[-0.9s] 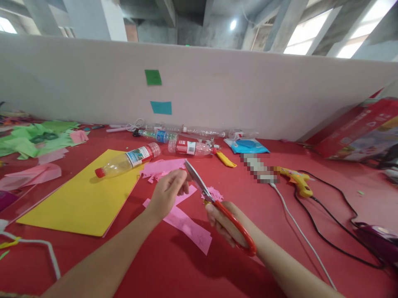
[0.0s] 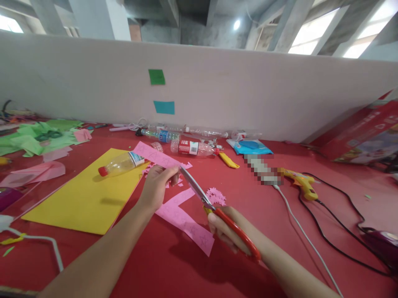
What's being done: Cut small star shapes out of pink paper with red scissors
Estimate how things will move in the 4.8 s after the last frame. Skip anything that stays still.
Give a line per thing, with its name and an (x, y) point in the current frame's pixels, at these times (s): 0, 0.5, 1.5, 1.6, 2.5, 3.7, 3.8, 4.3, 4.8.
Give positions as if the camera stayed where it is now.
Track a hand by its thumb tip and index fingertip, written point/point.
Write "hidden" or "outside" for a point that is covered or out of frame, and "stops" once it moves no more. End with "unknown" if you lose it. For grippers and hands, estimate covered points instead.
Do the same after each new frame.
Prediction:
pink paper strip: (160, 158) (161, 159) (160, 158) (160, 158) (163, 158) (161, 173) stops
left hand: (177, 167)/(176, 183) (176, 169)/(175, 183) (177, 170)/(176, 184) (177, 170)/(176, 183) (178, 170)/(174, 182) (181, 169)/(183, 184) stops
right hand: (204, 213)/(218, 235) (205, 213)/(215, 233) (205, 211)/(216, 232) (205, 211)/(216, 232) (201, 212)/(218, 232) (206, 210)/(209, 233) stops

